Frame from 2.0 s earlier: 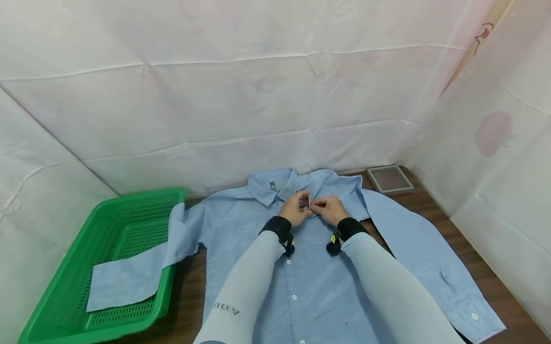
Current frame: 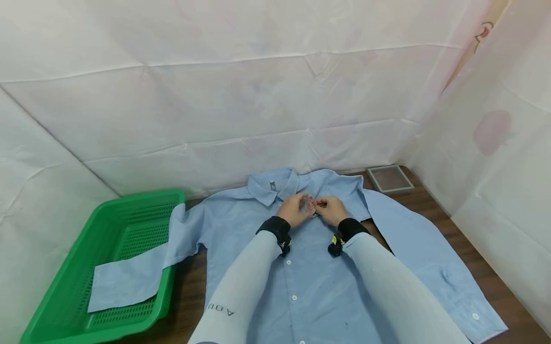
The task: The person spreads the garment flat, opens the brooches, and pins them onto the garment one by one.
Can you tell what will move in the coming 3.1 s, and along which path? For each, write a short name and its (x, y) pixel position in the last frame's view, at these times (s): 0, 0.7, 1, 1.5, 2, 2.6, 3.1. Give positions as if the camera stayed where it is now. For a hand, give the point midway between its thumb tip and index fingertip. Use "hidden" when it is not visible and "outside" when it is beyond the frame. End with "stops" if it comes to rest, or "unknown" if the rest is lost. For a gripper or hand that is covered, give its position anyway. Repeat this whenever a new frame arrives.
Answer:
left hand: (310, 204) (289, 220) (288, 222) (287, 225) unknown
right hand: (312, 205) (321, 205) (322, 209) (325, 211) (314, 206) (309, 205) unknown

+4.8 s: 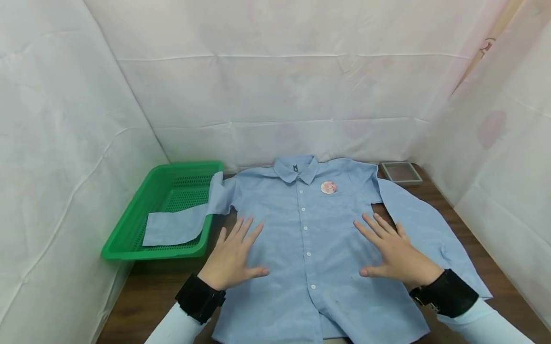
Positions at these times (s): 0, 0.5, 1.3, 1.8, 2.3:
left hand: (264, 249) (266, 260) unknown

